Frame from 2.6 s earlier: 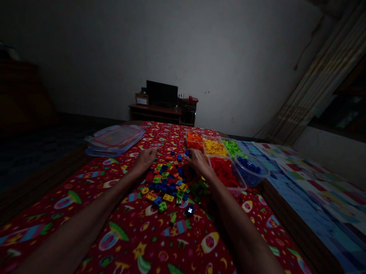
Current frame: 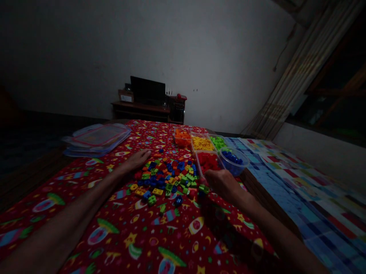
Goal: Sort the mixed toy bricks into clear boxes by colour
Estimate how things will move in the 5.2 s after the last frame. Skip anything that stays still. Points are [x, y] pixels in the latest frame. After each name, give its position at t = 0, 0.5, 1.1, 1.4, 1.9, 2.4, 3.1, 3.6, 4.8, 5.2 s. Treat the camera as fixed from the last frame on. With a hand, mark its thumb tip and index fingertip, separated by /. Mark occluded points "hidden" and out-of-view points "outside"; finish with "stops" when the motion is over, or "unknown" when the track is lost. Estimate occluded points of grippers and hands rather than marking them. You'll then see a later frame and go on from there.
pile of mixed toy bricks: [167, 178] [170, 181] [169, 175] [173, 171] [170, 169] [168, 167] [171, 171] stops
left hand: [152, 152]/[153, 154] [146, 212]/[153, 176] [172, 181]/[174, 165] [190, 201]/[194, 199] [195, 181]/[195, 163] [188, 171]/[191, 160] [170, 160]/[171, 156] [163, 159]/[166, 155] [158, 168]/[161, 170] [160, 166]/[166, 163]
right hand: [212, 179]/[207, 182] [199, 200]/[189, 189] [187, 161]/[180, 155] [198, 149]/[193, 149] [199, 147]/[195, 147] [196, 151]/[193, 153] [188, 169]/[185, 168] [186, 168]/[181, 165] [178, 169]/[177, 166] [164, 183]/[166, 179]

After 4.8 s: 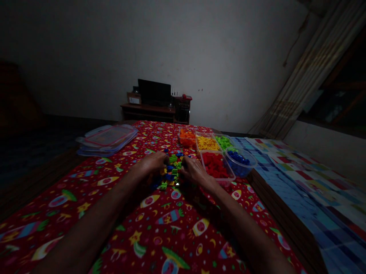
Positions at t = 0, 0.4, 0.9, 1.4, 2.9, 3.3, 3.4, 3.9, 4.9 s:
bunch of blue bricks: hidden hidden [187, 156] [235, 141] hidden hidden hidden hidden hidden
bunch of green bricks: hidden hidden hidden hidden hidden [165, 154] [162, 154] [172, 157] [214, 133]
left hand: [163, 167]/[166, 169] [165, 166]/[170, 163] [182, 161]/[184, 158] [168, 150]/[167, 150] [174, 169]/[178, 165] [168, 157]/[169, 156] [165, 156]/[166, 155] [174, 148]/[177, 156] [169, 142]/[168, 137]
right hand: [183, 168]/[181, 166] [169, 182]/[170, 178] [179, 160]/[181, 155] [232, 145]/[231, 140] [190, 164]/[185, 162] [183, 160]/[179, 160] [179, 163]/[175, 162] [177, 156]/[175, 153] [210, 136]/[211, 135]

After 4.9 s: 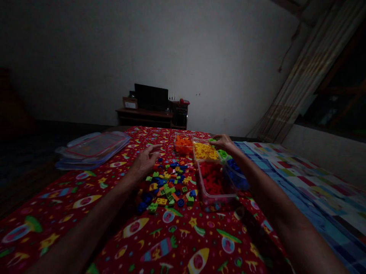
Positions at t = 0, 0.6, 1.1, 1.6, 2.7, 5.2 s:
left hand: [163, 152]/[162, 147] [148, 162]/[148, 165] [160, 165]/[162, 162] [162, 171]/[164, 173] [174, 168]/[173, 160] [170, 170]/[171, 172]
right hand: [208, 143]/[210, 142] [200, 143]/[197, 144] [177, 171]/[170, 169] [181, 167]/[176, 168] [173, 175]/[169, 173] [182, 168]/[180, 165]

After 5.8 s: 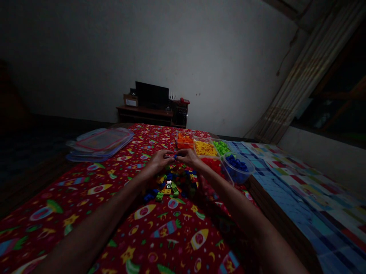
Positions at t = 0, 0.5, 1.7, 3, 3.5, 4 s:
left hand: [175, 160]/[176, 154] [177, 165]/[183, 157] [151, 177]/[156, 173] [150, 174]/[154, 169] [152, 168]/[156, 164] [151, 165]/[154, 161]
right hand: [178, 158]/[175, 158] [177, 168]/[177, 168] [195, 161]/[192, 164] [178, 161]/[177, 159] [181, 157]/[179, 158] [173, 162]/[169, 164]

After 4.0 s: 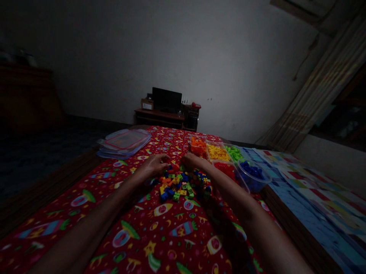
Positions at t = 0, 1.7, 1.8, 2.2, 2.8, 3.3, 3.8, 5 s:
pile of mixed toy bricks: [182, 184] [183, 184] [185, 184] [188, 187] stops
bunch of green bricks: hidden hidden hidden hidden hidden [161, 189] [176, 177] [175, 172]
left hand: [168, 165]/[170, 162] [163, 170]/[161, 165] [172, 182]/[170, 171] [176, 179]/[175, 173] [178, 191]/[176, 187] [162, 190]/[165, 189] [176, 179]/[178, 177] [178, 175]/[179, 173]
right hand: [186, 164]/[182, 166] [200, 184]/[194, 173] [197, 188]/[190, 180] [198, 181]/[192, 174] [195, 192]/[189, 187] [193, 187]/[188, 179] [185, 189]/[188, 183] [192, 183]/[189, 176]

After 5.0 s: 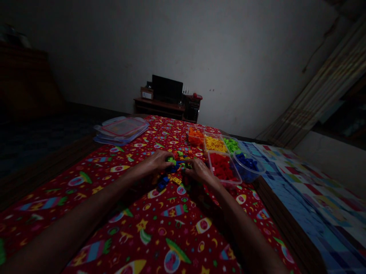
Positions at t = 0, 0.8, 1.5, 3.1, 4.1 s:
bunch of green bricks: [171, 161] [183, 158] [188, 159] [232, 144] hidden
left hand: [172, 163]/[174, 161] [182, 160]/[182, 156] [188, 163]/[190, 152] [163, 149]/[167, 148] [168, 158]/[170, 155]
right hand: [186, 171]/[183, 164] [185, 160]/[185, 157] [187, 153]/[184, 156] [238, 131]/[241, 130] unknown

